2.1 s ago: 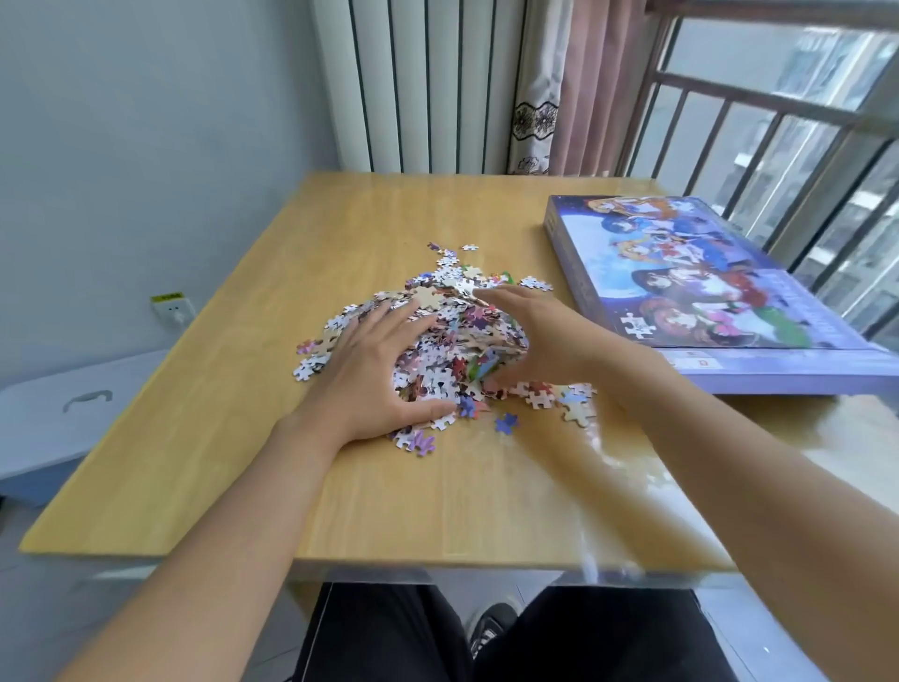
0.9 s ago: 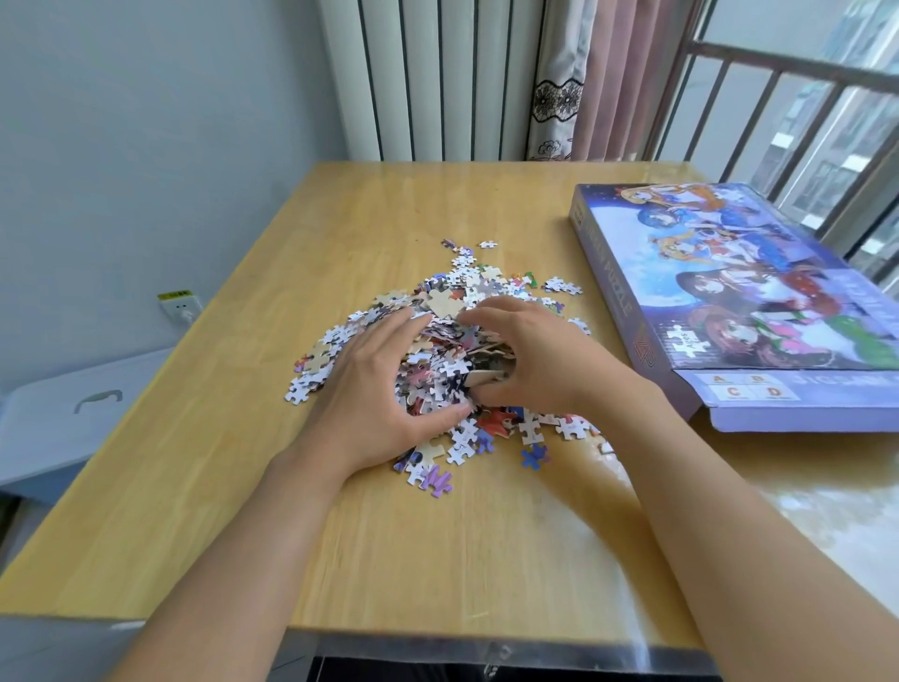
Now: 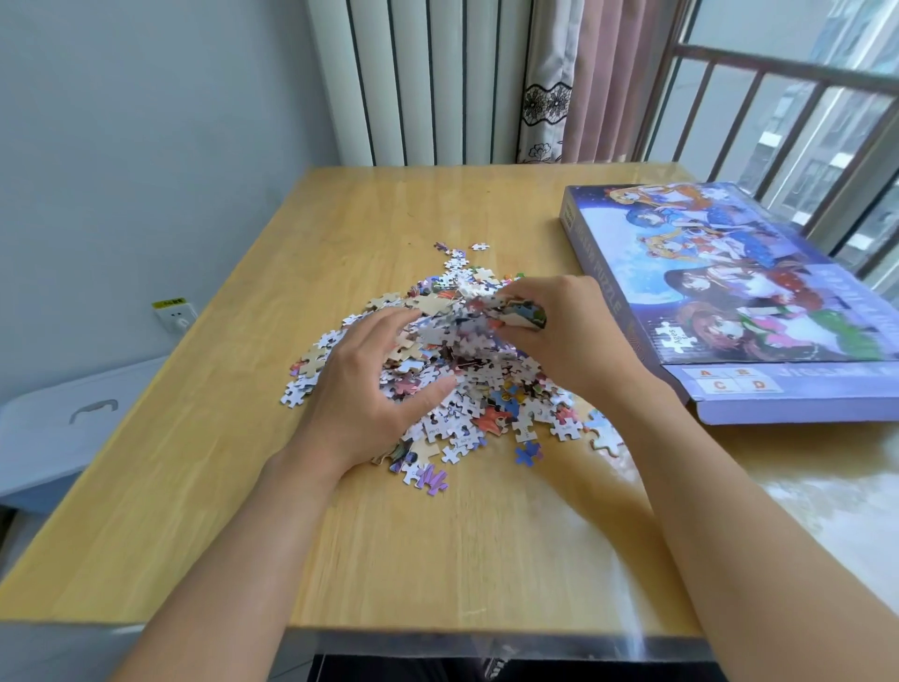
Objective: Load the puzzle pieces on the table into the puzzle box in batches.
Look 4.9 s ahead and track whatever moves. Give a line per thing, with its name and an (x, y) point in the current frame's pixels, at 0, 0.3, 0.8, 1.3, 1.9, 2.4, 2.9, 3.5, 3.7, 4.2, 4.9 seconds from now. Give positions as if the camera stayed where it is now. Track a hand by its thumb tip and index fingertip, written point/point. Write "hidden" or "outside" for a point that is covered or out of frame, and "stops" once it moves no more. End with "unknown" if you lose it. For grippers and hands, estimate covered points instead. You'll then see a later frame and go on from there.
purple puzzle box: (728, 290) (728, 290) (728, 290) (728, 290) (728, 290) (728, 290) (718, 286) (773, 250) (813, 238) (813, 199) (826, 143)
handful of puzzle pieces: (506, 316) (566, 280) (544, 347) (611, 348) (659, 407) (831, 567) hidden hidden hidden hidden hidden
left hand: (452, 378)/(425, 315) (435, 371)/(418, 331) (441, 382)/(424, 346) (436, 367)/(418, 331) (557, 351)/(544, 314) (513, 346)/(538, 310) (673, 405)/(706, 363) (775, 242)/(760, 270) (822, 201)/(810, 219) (829, 127)/(806, 145) (842, 16)/(829, 34)
right hand: (493, 324)/(498, 306) (513, 275)/(532, 267) (485, 344)/(502, 305) (526, 284)/(521, 292) (548, 317)/(535, 322) (581, 382)/(574, 373) (737, 453)/(725, 443) outside/(839, 264) outside/(894, 190) outside/(880, 201) outside

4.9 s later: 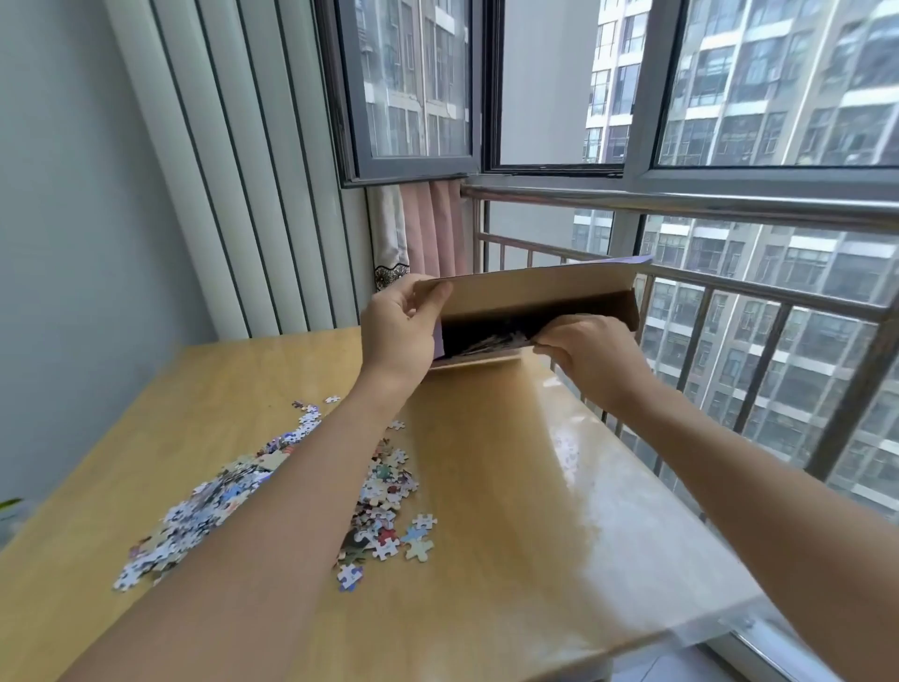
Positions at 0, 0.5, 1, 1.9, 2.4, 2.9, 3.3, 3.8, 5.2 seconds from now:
purple puzzle box: (527, 309) (499, 288) (502, 370) (512, 401) stops
pile of puzzle pieces: (246, 499) (246, 499) (246, 499) (286, 511) (265, 514) (253, 518) (258, 524) (255, 482) (255, 482)
handful of puzzle pieces: hidden hidden hidden hidden hidden (293, 479) (284, 486) (268, 480) (343, 476)
left hand: (445, 279)/(449, 283) (419, 199)/(418, 207) (447, 375)/(429, 407) (202, 474)/(179, 474) (246, 484)/(233, 455) (245, 490)/(239, 464) (273, 503)/(260, 454) (271, 501)/(254, 442) (266, 476)/(262, 459)
right hand: (541, 347)/(534, 342) (535, 249)/(525, 250) (530, 431)/(522, 422) (327, 417)/(362, 431) (340, 515)/(399, 458) (259, 519)/(327, 435) (266, 467)/(327, 468) (237, 467)/(290, 470) (331, 453)/(334, 458)

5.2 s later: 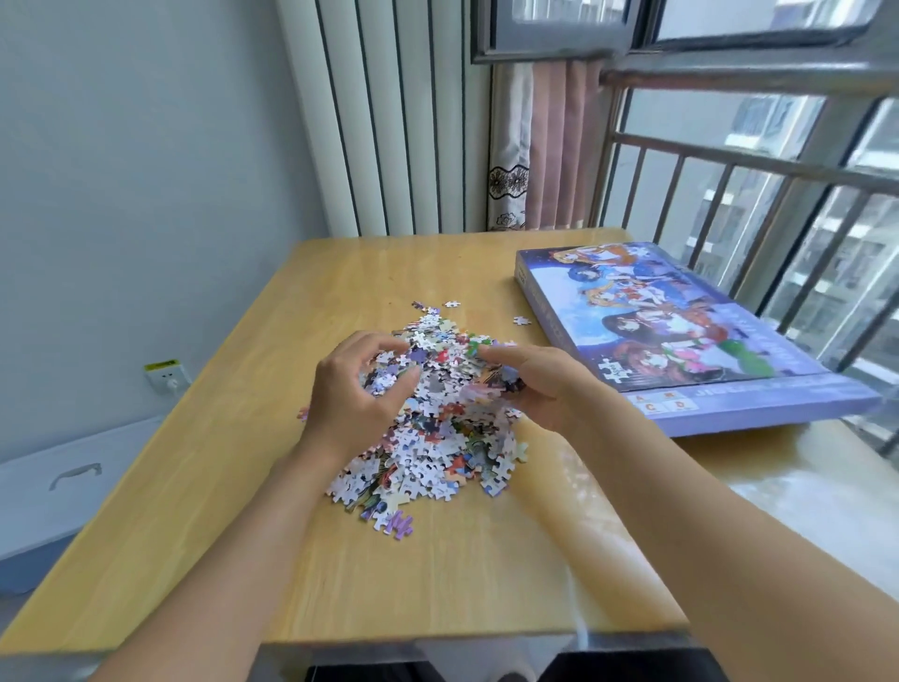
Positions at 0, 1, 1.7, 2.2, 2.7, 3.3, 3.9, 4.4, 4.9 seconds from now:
purple puzzle box: (660, 330) (650, 302) (659, 288) (664, 288) (674, 286) (683, 285) (681, 251) (675, 290) (650, 304)
handful of puzzle pieces: (485, 382) (719, 310) (787, 360) (775, 348) (726, 325) (729, 321) (715, 277) (786, 341) (786, 341)
left hand: (415, 369)/(409, 352) (623, 393)/(633, 389) (623, 268)/(592, 305) (632, 253)/(614, 286) (634, 250)/(629, 271) (644, 248)/(639, 281) (642, 201)/(623, 238) (646, 252)/(644, 275) (612, 279)/(592, 311)
right hand: (475, 356)/(474, 363) (633, 289)/(629, 301) (696, 334)/(690, 345) (696, 326)/(697, 338) (798, 248)/(724, 257) (774, 260)/(734, 276) (685, 319)/(670, 269) (704, 437)/(738, 395) (560, 400)/(531, 373)

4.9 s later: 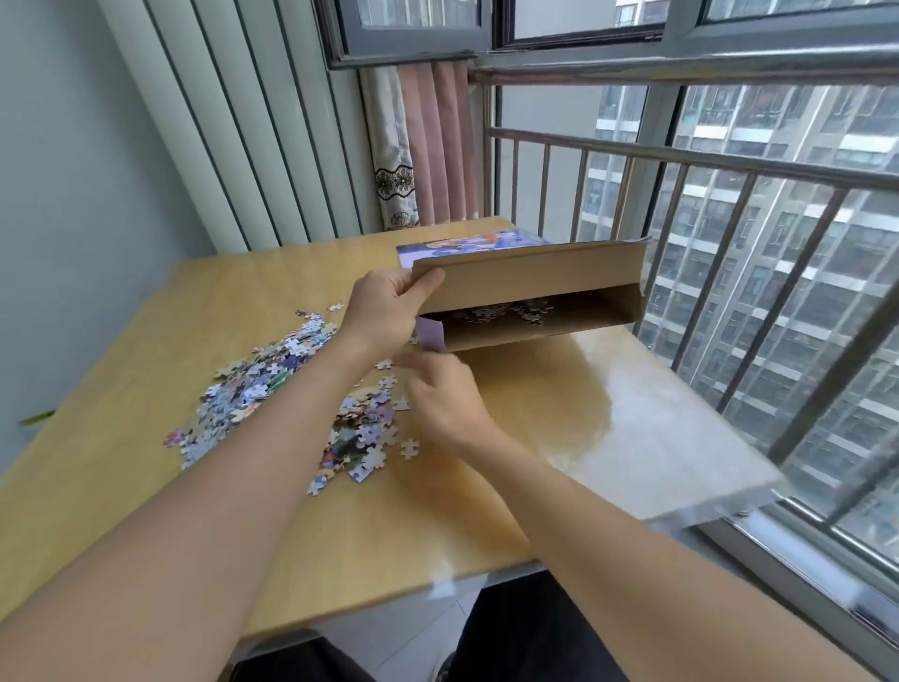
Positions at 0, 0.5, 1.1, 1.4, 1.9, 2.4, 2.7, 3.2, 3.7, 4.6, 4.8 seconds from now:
purple puzzle box: (513, 284) (509, 199) (524, 296) (524, 313) (545, 331) stops
pile of puzzle pieces: (260, 391) (260, 391) (260, 391) (260, 391) (269, 432) (267, 372) (262, 380) (268, 391) stops
handful of puzzle pieces: hidden hidden hidden hidden hidden (282, 385) (273, 395) (260, 397) (267, 389) (333, 337) (377, 328)
left hand: (436, 265)/(431, 297) (402, 118)/(418, 168) (421, 298)/(424, 343) (475, 383)/(478, 416) (315, 502)/(213, 401) (292, 411)/(261, 358) (285, 434)/(257, 360) (276, 405)/(258, 368) (274, 417)/(257, 366) (276, 406)/(262, 369) (354, 423)/(348, 366)
right hand: (411, 383)/(388, 362) (542, 200)/(536, 206) (546, 359)/(536, 356) (520, 398)/(524, 409) (305, 484)/(389, 392) (262, 393)/(319, 339) (252, 438)/(293, 353) (278, 423)/(266, 362) (272, 400)/(276, 366) (320, 353)/(333, 352) (367, 338)/(372, 337)

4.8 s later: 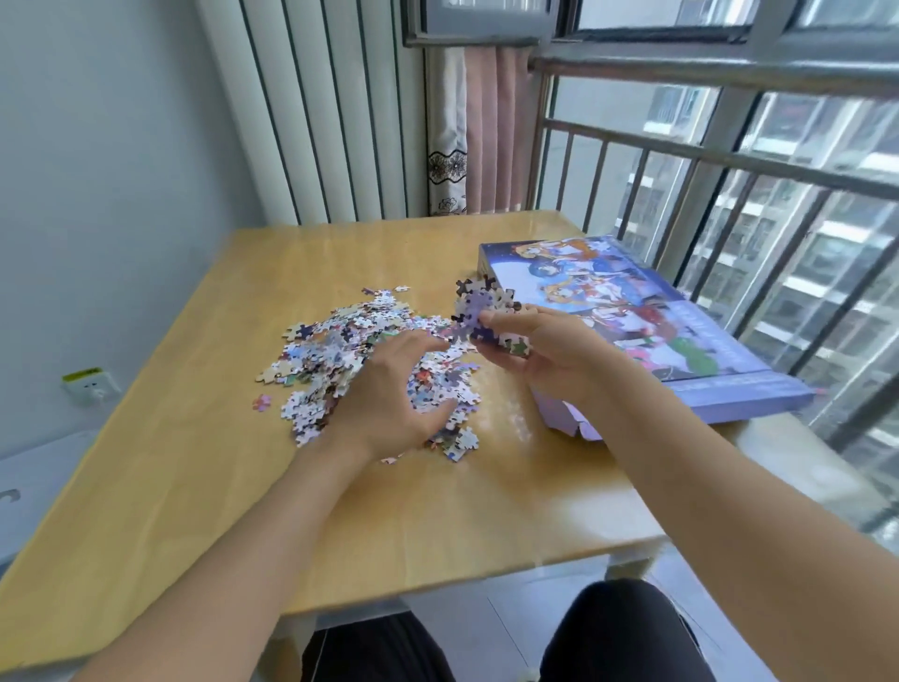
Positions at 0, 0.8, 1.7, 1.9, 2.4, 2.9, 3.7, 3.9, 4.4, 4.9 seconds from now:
purple puzzle box: (625, 323) (598, 299) (607, 285) (613, 285) (607, 294) (591, 300) (599, 313) stops
pile of puzzle pieces: (358, 363) (358, 363) (358, 363) (358, 363) (358, 363) (358, 363) (369, 368) (361, 367) (360, 381) (367, 376)
handful of puzzle pieces: (487, 312) (603, 296) (616, 333) (594, 325) (599, 339) hidden hidden hidden hidden hidden
left hand: (455, 403)/(449, 347) (532, 318)/(519, 347) (559, 255)/(530, 299) (562, 255)/(536, 295) (560, 278)/(536, 311) (562, 326)/(544, 364) (343, 365)/(323, 348) (339, 377)/(335, 351) (358, 379)/(359, 352) (367, 385)/(342, 335)
right hand: (477, 321)/(480, 321) (596, 308)/(581, 298) (606, 321)/(602, 312) (604, 328)/(606, 299) (627, 339)/(630, 337) (608, 353)/(588, 358) (373, 435)/(424, 353) (374, 410)/(421, 340) (351, 354)/(398, 351) (349, 373)/(388, 361)

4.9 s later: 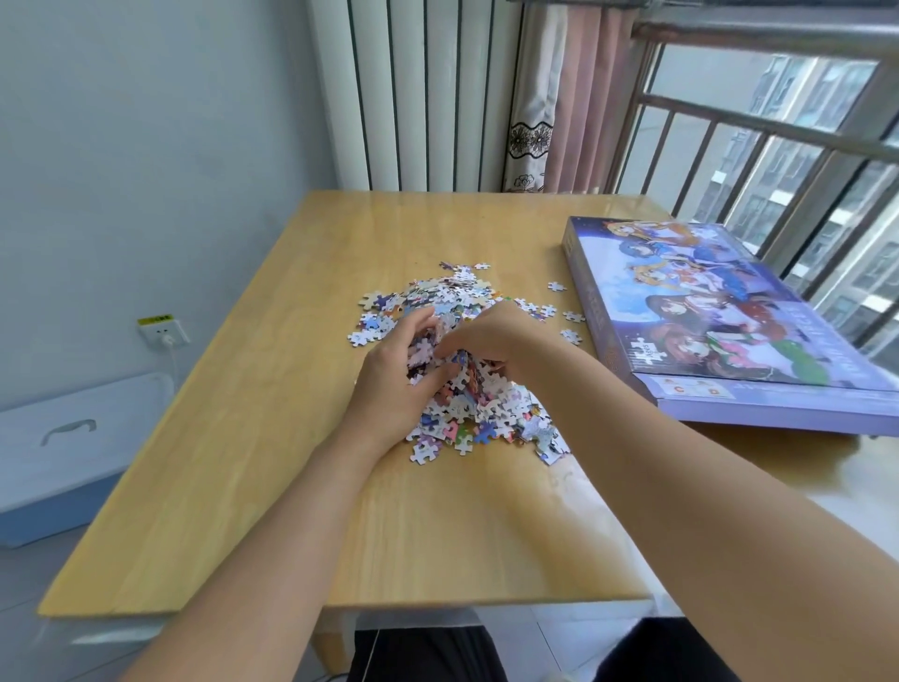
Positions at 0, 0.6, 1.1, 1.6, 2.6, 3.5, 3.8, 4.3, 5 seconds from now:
purple puzzle box: (709, 316) (709, 316) (709, 316) (709, 316) (711, 294) (729, 284) (736, 279) (752, 266) (754, 265)
handful of puzzle pieces: (452, 359) (505, 348) (514, 360) (527, 350) (710, 321) (762, 354) (741, 326) (727, 306) (781, 300)
left hand: (454, 366)/(432, 310) (468, 370)/(433, 323) (475, 373)/(482, 328) (453, 355)/(475, 317) (661, 364)/(660, 377) (693, 260)/(653, 297) (700, 243)/(659, 281) (706, 219)/(676, 254) (704, 217)/(679, 255)
right hand: (436, 352)/(478, 344) (498, 331)/(500, 332) (492, 336)/(491, 337) (523, 332)/(514, 332) (685, 296)/(678, 304) (754, 327)/(730, 334) (751, 301)/(734, 292) (769, 320)/(785, 312) (740, 350)/(717, 324)

